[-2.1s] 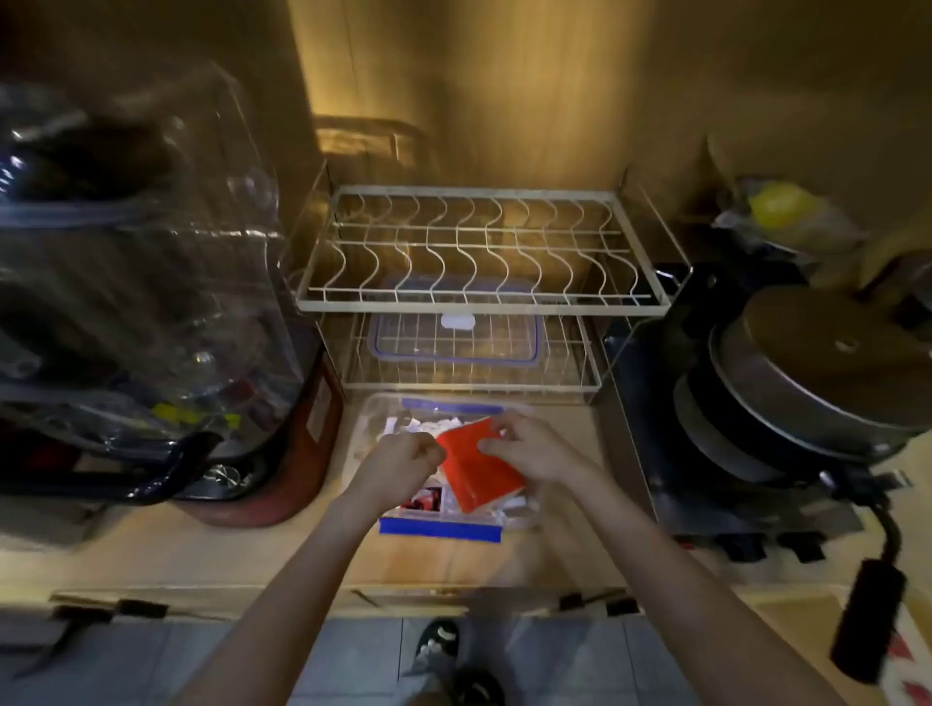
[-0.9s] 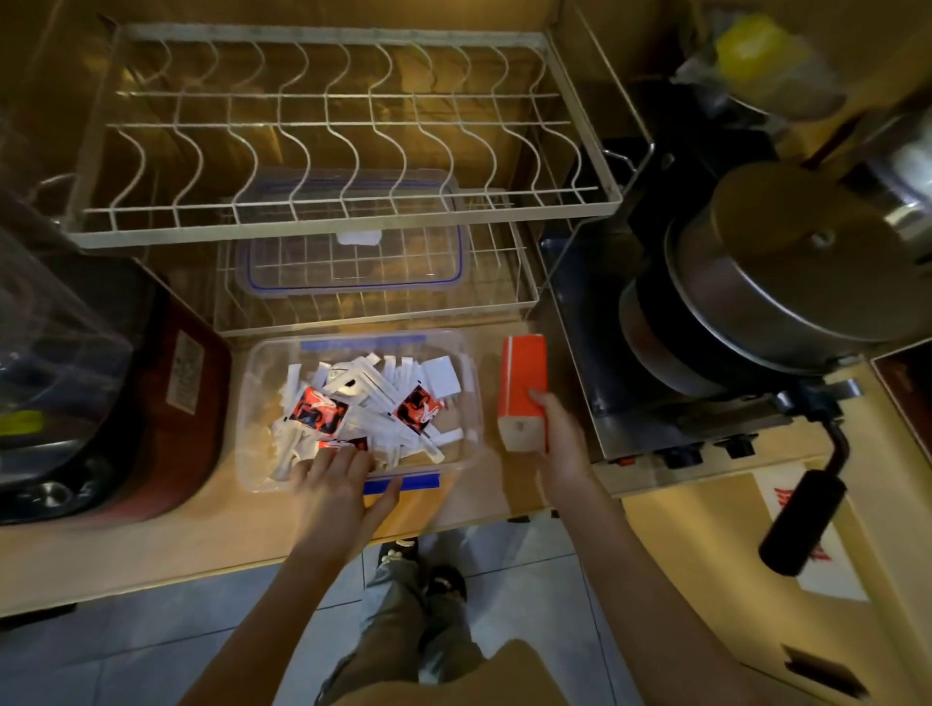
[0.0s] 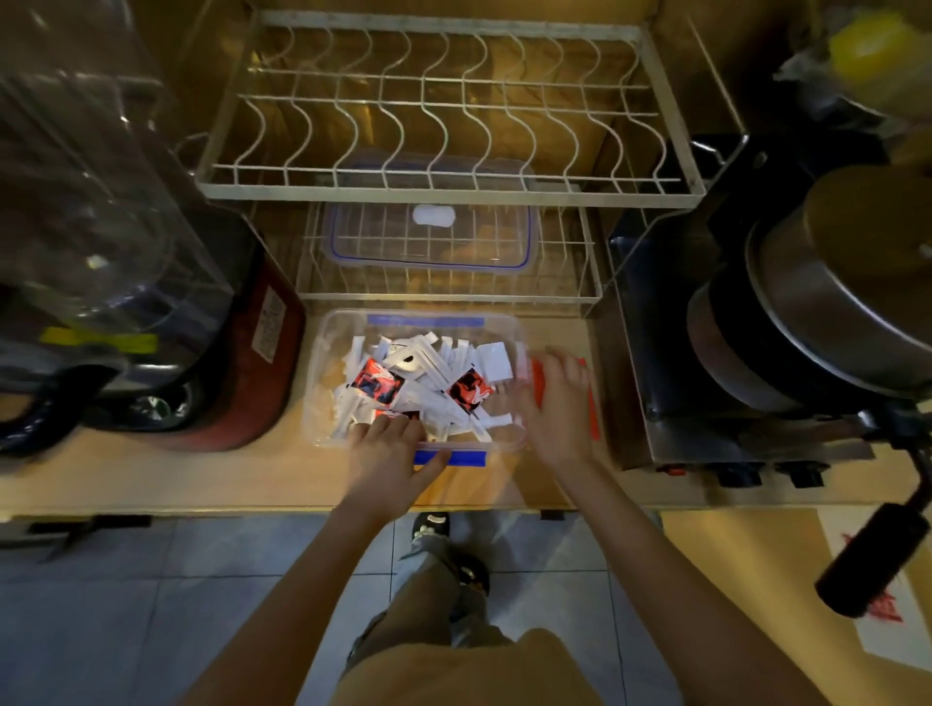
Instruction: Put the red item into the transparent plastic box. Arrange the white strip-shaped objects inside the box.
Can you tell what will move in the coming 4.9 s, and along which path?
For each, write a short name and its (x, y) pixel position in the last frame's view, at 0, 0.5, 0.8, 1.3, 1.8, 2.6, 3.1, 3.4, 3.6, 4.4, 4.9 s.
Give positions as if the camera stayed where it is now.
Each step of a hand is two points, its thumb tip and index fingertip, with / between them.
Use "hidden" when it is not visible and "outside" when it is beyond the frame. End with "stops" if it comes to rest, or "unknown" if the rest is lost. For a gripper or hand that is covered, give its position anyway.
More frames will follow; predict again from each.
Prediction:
small white block: (494, 362) hidden hidden hidden (557, 340) (562, 368) (560, 373) (560, 371) (552, 370) (564, 371) (564, 371)
white earbud case with black dot: (403, 360) (403, 360) (403, 360) (403, 360) (398, 345) (561, 395) (565, 414) stops
left hand: (445, 454)/(415, 457) (394, 363)/(395, 344) (393, 349)/(392, 339) (413, 371)/(404, 339) (414, 360)/(386, 334) (567, 411)/(551, 365) (566, 443)/(555, 397) (570, 417)/(557, 388) (517, 379)/(521, 371) (388, 385)/(381, 365) (385, 374)/(390, 355)
right hand: (520, 377)/(526, 351) (486, 373)/(493, 339) (482, 373)/(496, 352) (489, 382)/(498, 352) (549, 345)/(573, 324) (586, 375)/(579, 348) (599, 379)/(579, 359) (591, 373)/(577, 353) (567, 348)/(556, 334) (473, 409)/(466, 393) (473, 357)/(471, 349)

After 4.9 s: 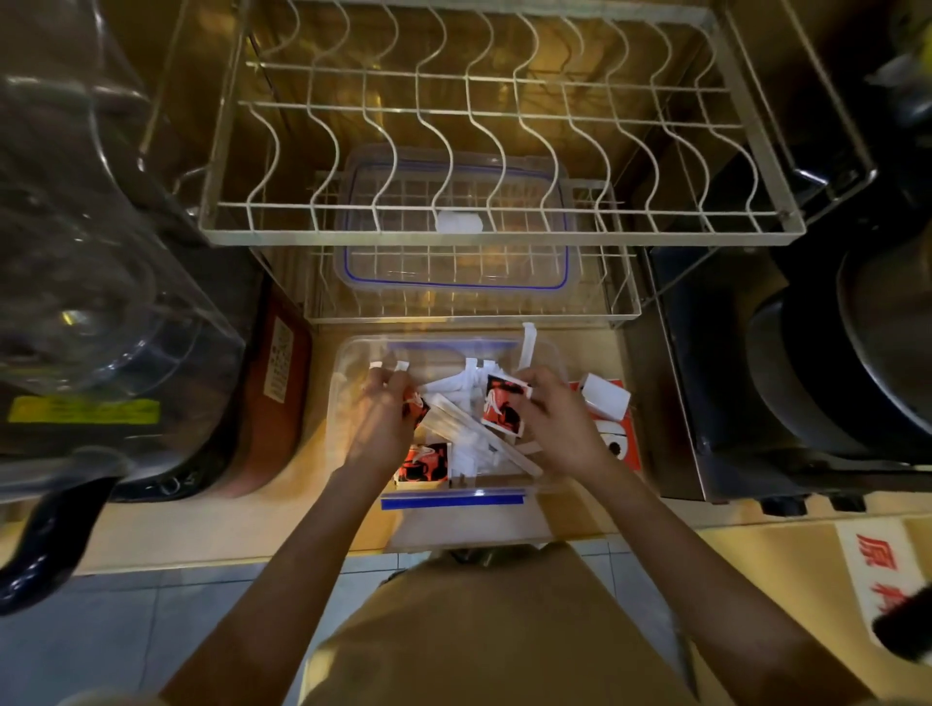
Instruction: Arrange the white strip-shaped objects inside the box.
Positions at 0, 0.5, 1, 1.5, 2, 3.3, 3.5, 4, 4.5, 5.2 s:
red and black sachet: (415, 408) (438, 418) (419, 429) (395, 434) (393, 430) (456, 399) (458, 397) hidden hidden hidden
red and black sachet: (504, 405) (460, 411) (437, 414) (405, 417) (403, 413) (459, 394) (461, 393) hidden hidden hidden
red and black sachet: (422, 463) (422, 463) (422, 463) (421, 465) (463, 420) (461, 404) (461, 404) (474, 406) (561, 405) (561, 403)
left hand: (409, 406)/(413, 384) (427, 406)/(442, 391) (425, 419)/(434, 400) (390, 418)/(392, 395) (389, 411)/(387, 387) (439, 411)/(451, 419) (442, 410)/(454, 399) (445, 400)/(454, 380) (524, 389)/(524, 383) (435, 414)/(453, 388)
right hand: (511, 391)/(506, 380) (464, 406)/(464, 394) (433, 415)/(442, 396) (425, 452)/(423, 434) (473, 420)/(476, 408) (461, 411)/(456, 394) (467, 402)/(461, 380) (475, 404)/(463, 390) (564, 406)/(558, 393) (559, 402)/(552, 392)

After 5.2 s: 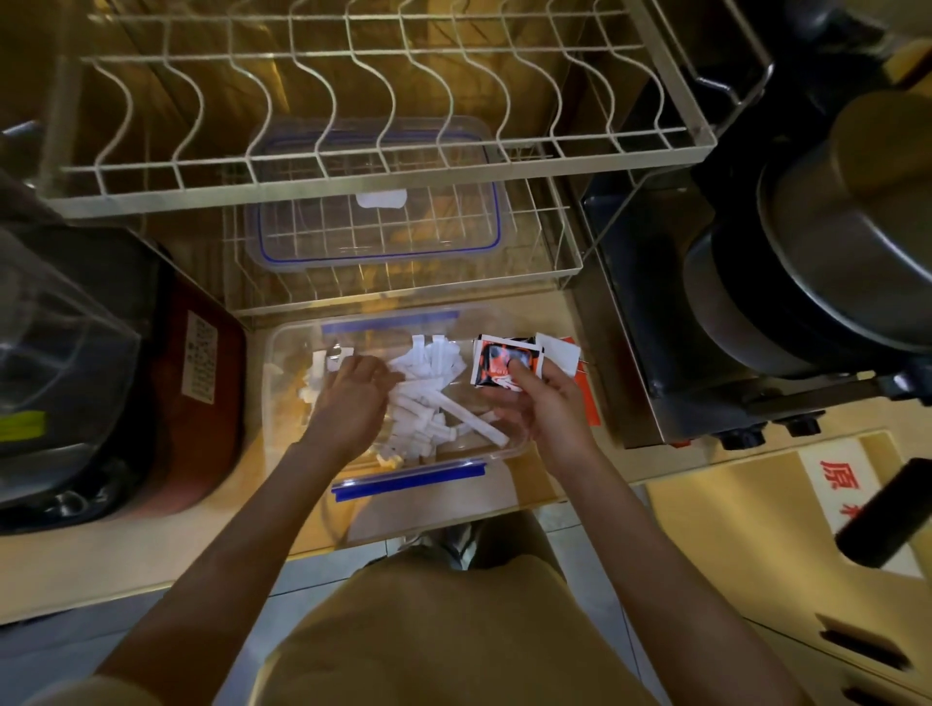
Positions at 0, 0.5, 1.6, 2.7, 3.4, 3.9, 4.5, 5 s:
red and black sachet: (508, 364) (503, 368) (468, 419) (463, 402) stops
bunch of white stick packets: (411, 400) (374, 401) (355, 405) (378, 398) (396, 396) (396, 398) (391, 401) (378, 403)
left hand: (384, 396)/(401, 367) (495, 441)/(493, 407) (430, 384)/(447, 365) (487, 404)/(487, 396) (358, 402)/(347, 353) (372, 404)/(375, 374) (338, 405)/(354, 391) (335, 389)/(329, 358)
right hand: (505, 363)/(498, 354) (503, 367)/(495, 363) (458, 389)/(457, 389) (507, 368)/(510, 357) (453, 371)/(442, 364) (454, 356)/(443, 353) (418, 335)/(409, 320) (407, 396)/(398, 396)

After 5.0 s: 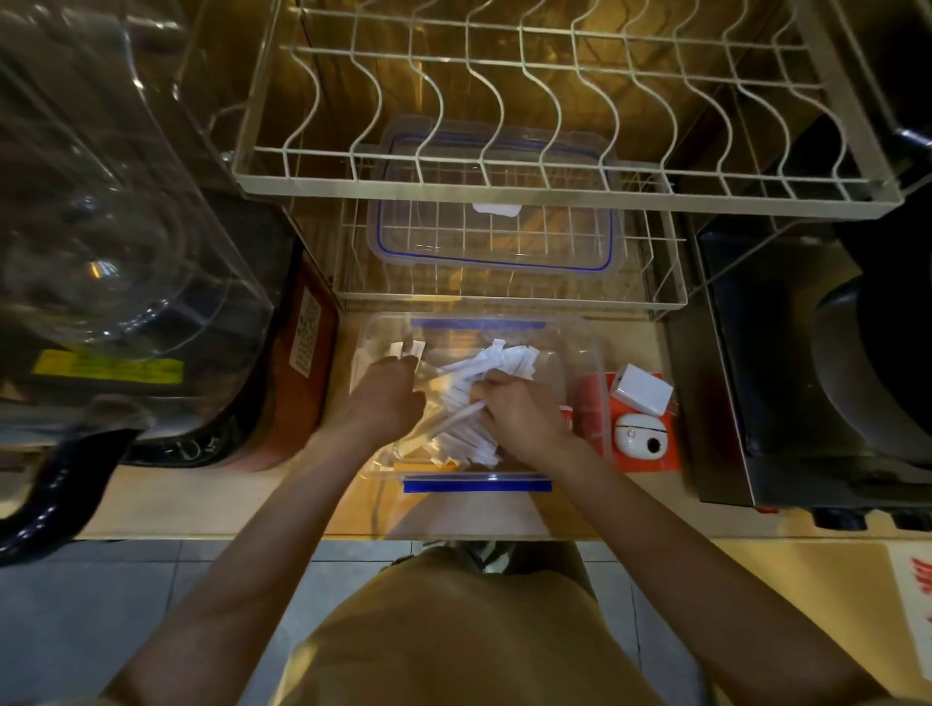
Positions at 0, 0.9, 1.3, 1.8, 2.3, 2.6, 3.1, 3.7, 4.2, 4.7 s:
bunch of white stick packets: (457, 405) (473, 392) (473, 393) (473, 390) (471, 382) (473, 381) (472, 376) (514, 373) (487, 344) (473, 364)
left hand: (421, 384)/(418, 352) (479, 403)/(455, 340) (453, 462)/(470, 346) (483, 448)/(474, 345) (506, 397)/(470, 338) (499, 421)/(472, 339) (466, 383)/(458, 353) (532, 391)/(528, 383) (517, 396)/(519, 341) (502, 411)/(490, 377)
right hand: (486, 403)/(476, 402) (492, 398)/(492, 391) (508, 400)/(498, 393) (502, 399)/(492, 387) (495, 402)/(508, 376) (497, 393)/(506, 374) (555, 380)/(531, 389) (482, 387)/(494, 356) (447, 338)/(463, 331) (441, 368)/(442, 345)

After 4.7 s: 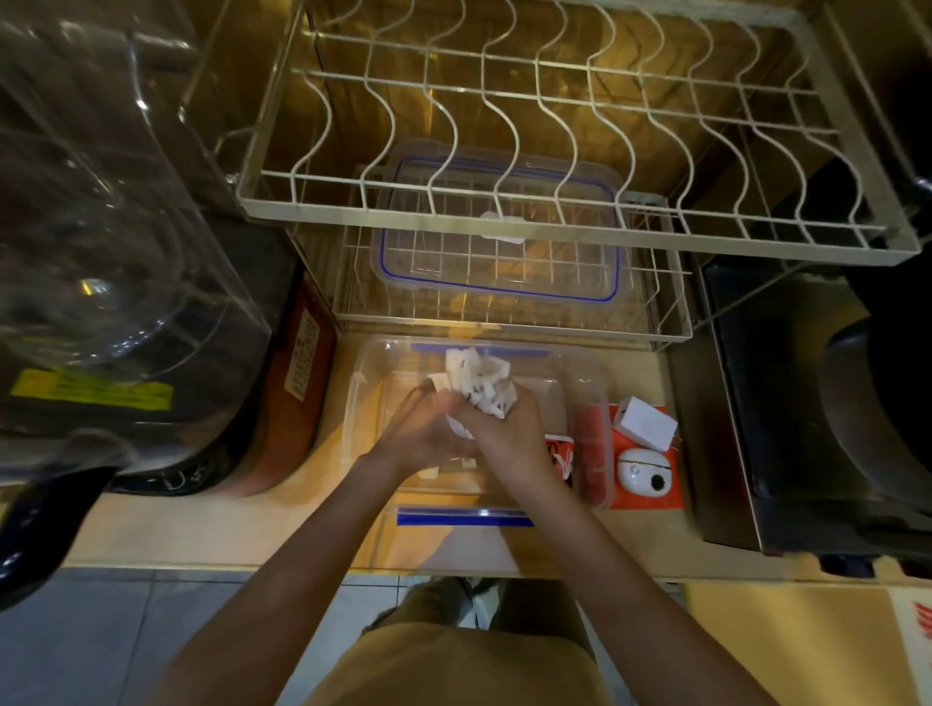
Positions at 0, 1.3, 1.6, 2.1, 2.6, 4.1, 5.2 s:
bunch of white stick packets: (475, 393) (475, 400) (480, 387) (481, 398) (496, 394) (487, 389) (466, 465)
left hand: (503, 443)/(491, 405) (521, 467)/(515, 424) (511, 420)/(509, 386) (513, 443)/(507, 410) (513, 437)/(533, 388) (485, 428)/(490, 391) (464, 463)/(466, 435)
right hand: (443, 396)/(444, 374) (450, 408)/(453, 372) (448, 404)/(458, 352) (459, 396)/(452, 349) (467, 400)/(475, 346) (442, 388)/(464, 359) (474, 470)/(462, 448)

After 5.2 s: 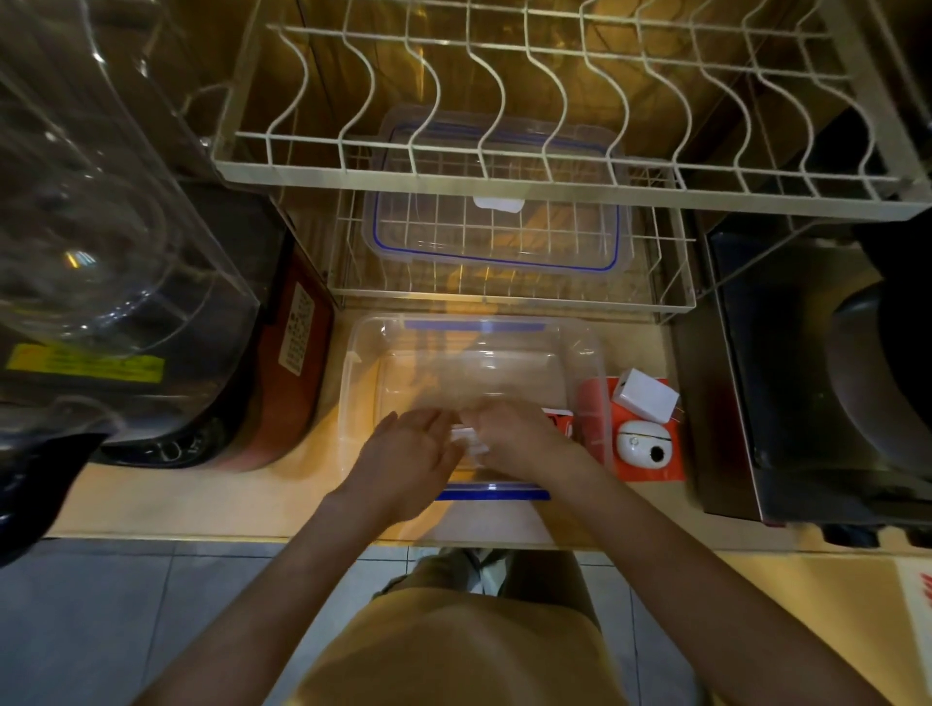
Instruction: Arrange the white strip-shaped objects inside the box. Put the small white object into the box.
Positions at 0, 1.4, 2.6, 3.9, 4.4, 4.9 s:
left hand: (460, 436)/(464, 409) (478, 435)/(450, 416) (437, 420)/(442, 400) (448, 438)/(453, 412) (446, 426)/(449, 402) (426, 430)/(427, 424)
right hand: (473, 444)/(461, 422) (456, 392)/(444, 419) (537, 370)/(515, 406) (524, 401)/(504, 412) (509, 417)/(501, 408) (505, 433)/(494, 421)

